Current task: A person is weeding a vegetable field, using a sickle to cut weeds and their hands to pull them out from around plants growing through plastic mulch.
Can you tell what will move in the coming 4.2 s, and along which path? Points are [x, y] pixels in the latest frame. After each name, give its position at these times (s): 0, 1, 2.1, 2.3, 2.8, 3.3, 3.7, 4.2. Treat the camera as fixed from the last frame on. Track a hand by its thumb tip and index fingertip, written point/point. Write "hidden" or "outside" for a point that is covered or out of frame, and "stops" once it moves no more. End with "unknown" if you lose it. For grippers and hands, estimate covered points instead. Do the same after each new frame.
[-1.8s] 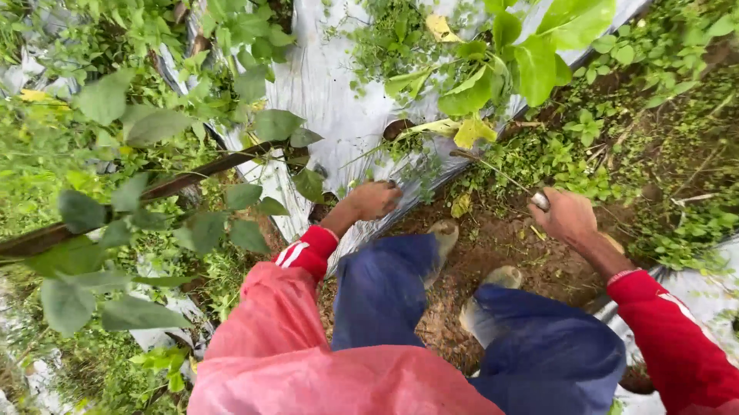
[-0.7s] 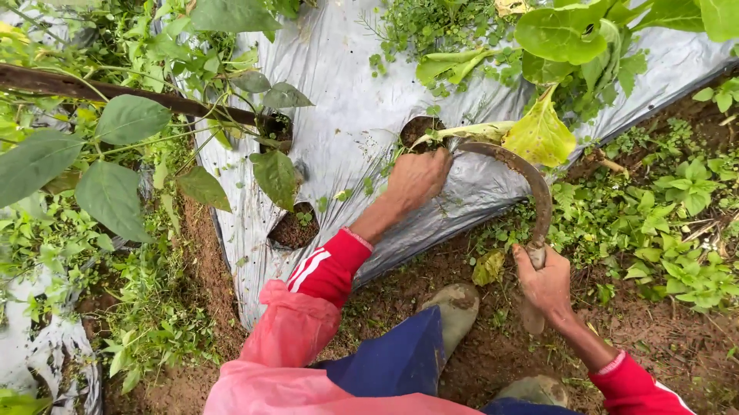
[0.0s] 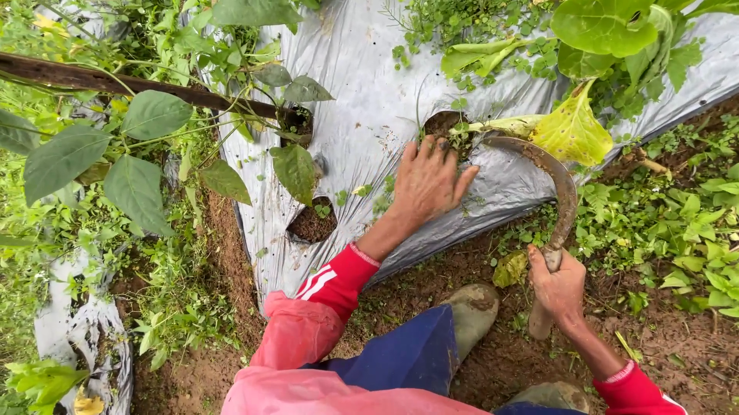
sickle with wooden handle: [562, 225] [516, 147] [523, 156] [523, 158] [529, 155] stops
small weed tuft with muddy roots: [455, 138] [434, 149] [439, 150] [433, 146] [422, 134] [417, 144] [417, 139] [422, 147]
left hand: [473, 166]/[448, 161] [452, 171]/[440, 162] [457, 165]/[448, 175] [441, 160]/[440, 176] [431, 162]/[402, 144] [427, 163]/[420, 177] [423, 158]/[416, 163] [424, 161]/[424, 143]
right hand: [528, 249]/[536, 274] [498, 174]/[508, 194] [504, 178]/[509, 204] [508, 178]/[509, 205] [510, 175]/[512, 204] [511, 178]/[512, 207] stops

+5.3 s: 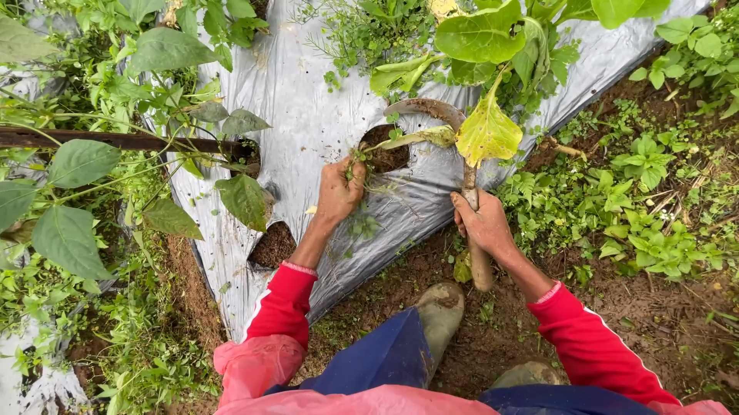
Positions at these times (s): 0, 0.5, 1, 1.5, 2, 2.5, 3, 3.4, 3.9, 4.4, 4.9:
sickle with wooden handle: [469, 179] [554, 218] [649, 292] [631, 285] [630, 283] [635, 305] outside [736, 365] [658, 355] [719, 368] [720, 375]
small weed tuft with muddy roots: [358, 165] [488, 225] hidden hidden hidden hidden hidden hidden hidden hidden hidden
bunch of leafy weed sprigs: [658, 244] [658, 244] [658, 244] [658, 244] [658, 244] [689, 239] [668, 247] [668, 247] [647, 292] [660, 289] [629, 257]
left hand: [361, 164]/[357, 184] [471, 244]/[474, 229] [493, 264]/[511, 252] [516, 243]/[525, 241] [506, 279]/[525, 254] [540, 269]/[558, 263] [534, 262]/[545, 254] [536, 269]/[547, 268] [597, 320]/[631, 332] [610, 271]/[620, 271] [575, 257]/[585, 259]
right hand: [456, 193]/[458, 220] [532, 228]/[533, 253] [619, 294]/[608, 315] [608, 299]/[601, 307] [594, 295]/[580, 300] [611, 323]/[601, 324] [673, 382]/[667, 386] [649, 372]/[648, 378] [615, 385]/[616, 392] [654, 386]/[653, 390] [644, 383]/[644, 386]

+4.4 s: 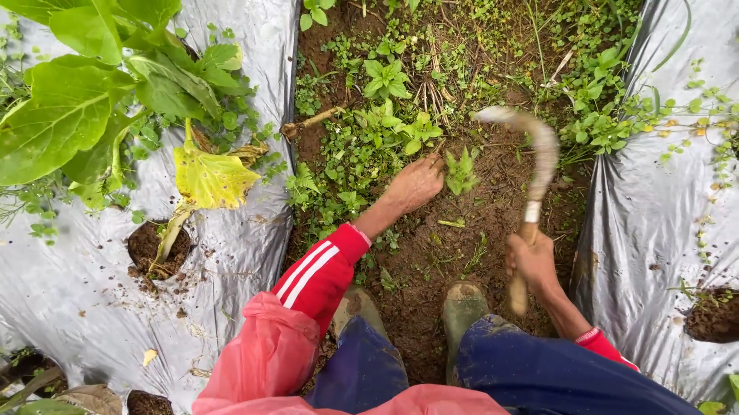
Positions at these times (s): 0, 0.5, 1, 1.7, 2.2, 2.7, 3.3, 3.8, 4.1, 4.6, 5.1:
sickle with wooden handle: [536, 194] [539, 199] [481, 203] [454, 222] [484, 162] [444, 186] [435, 200] [456, 181] [412, 211] [415, 221] [441, 203]
bunch of leafy weed sprigs: [460, 172] [419, 169] [384, 217] [401, 206] [401, 206] [401, 206] [401, 206] [401, 206] [382, 224] [384, 223] [394, 217]
left hand: [431, 179]/[439, 172] [400, 190]/[408, 185] [353, 247]/[370, 225] [373, 232]/[381, 222] [370, 249]/[379, 220] [369, 253]/[381, 220] [368, 255]/[381, 221] [365, 251]/[377, 222] [354, 261]/[365, 230] [350, 257]/[354, 230] [344, 255]/[346, 241]
right hand: [514, 241]/[515, 245] [507, 246]/[508, 248] [490, 240]/[488, 239] [475, 258]/[474, 259] [459, 218]/[457, 214] [456, 231]/[457, 230] [451, 237]/[452, 236] [448, 234]/[452, 231] [437, 257]/[440, 256] [436, 253]/[438, 252] [446, 253]/[445, 252]

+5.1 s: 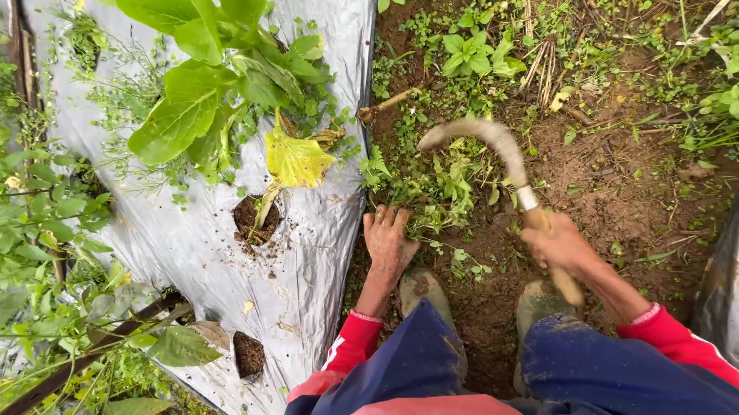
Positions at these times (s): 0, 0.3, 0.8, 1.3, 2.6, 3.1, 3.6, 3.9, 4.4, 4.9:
sickle with wooden handle: [521, 184] [517, 192] [574, 167] [508, 197] [571, 195] [541, 218] [693, 176] outside outside outside
bunch of leafy weed sprigs: [450, 194] [450, 194] [450, 194] [461, 222] [496, 213] [479, 211] [577, 195] [577, 195] [577, 195] hidden
left hand: [409, 233]/[411, 219] [430, 232]/[425, 180] [420, 210]/[432, 194] [457, 246]/[442, 221] [470, 220]/[478, 196] [437, 211]/[461, 184] [518, 184]/[547, 133] [508, 170]/[499, 165] [695, 132]/[695, 141] outside
right hand: [522, 240]/[522, 239] [532, 244]/[533, 243] [547, 229]/[550, 222] [528, 247]/[534, 243] [585, 246]/[591, 244] [566, 268]/[572, 268] [659, 220]/[670, 238] outside outside outside

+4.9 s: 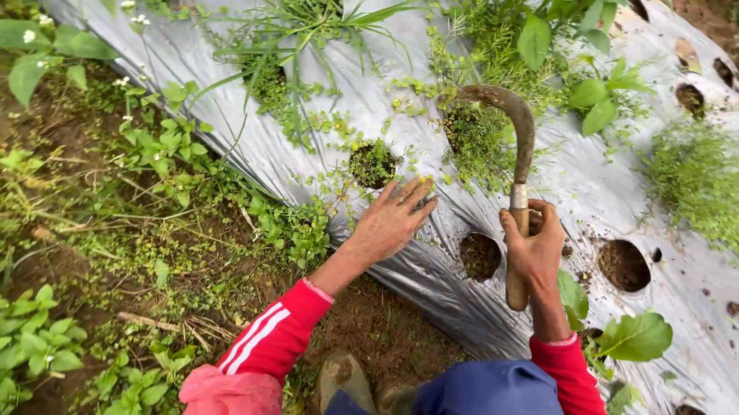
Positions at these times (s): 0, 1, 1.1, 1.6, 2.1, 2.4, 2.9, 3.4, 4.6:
sickle with wooden handle: [520, 180] [558, 182] [558, 183] [557, 178] [559, 178] [563, 178] [557, 181] stops
large bushy weed clump: [485, 141] [485, 141] [485, 141] [484, 118] [452, 100] [440, 89] [465, 112] [497, 107] [504, 90]
left hand: [421, 223]/[434, 203] [420, 215]/[434, 202] [426, 206]/[439, 204] [493, 178]/[511, 173] [469, 150]/[461, 150] [475, 125]/[463, 138] [473, 162]/[433, 105] [474, 165]/[476, 113] [496, 128]/[470, 77]
right hand: [504, 213]/[521, 203] [534, 206]/[544, 219] [532, 205]/[547, 218] [526, 202]/[549, 215] [531, 199]/[551, 213] [535, 198]/[555, 212] [530, 203]/[550, 213] stops

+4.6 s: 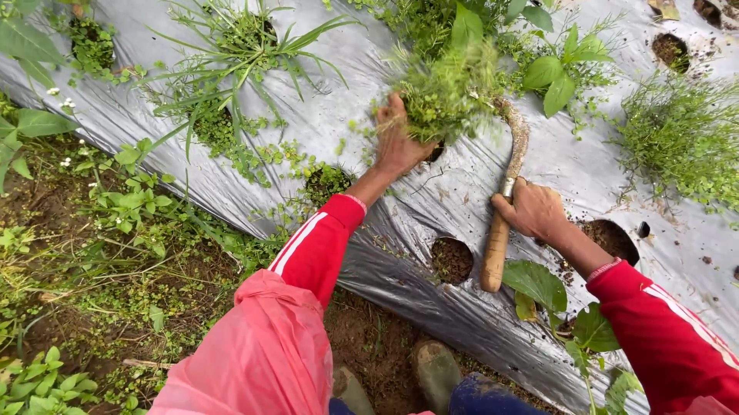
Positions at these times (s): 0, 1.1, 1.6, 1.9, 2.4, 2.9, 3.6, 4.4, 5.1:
large bushy weed clump: [445, 92] [444, 66] [400, 47] [336, 102] [218, 218] [202, 319] [220, 325] stops
left hand: [442, 133]/[405, 86] [435, 138]/[413, 92] [404, 70]/[401, 94] [338, 140]/[310, 124] [269, 277]/[218, 267] [257, 341]/[228, 347] [340, 239]/[309, 195] [331, 203]/[329, 208] [345, 184]/[332, 170]
right hand: [491, 200]/[517, 204] [489, 200]/[517, 204] [493, 197]/[519, 209] [487, 200]/[525, 213] [403, 206]/[428, 193] [392, 200]/[407, 188] [381, 205]/[401, 191] [390, 212]/[398, 181] [390, 208]/[395, 183]

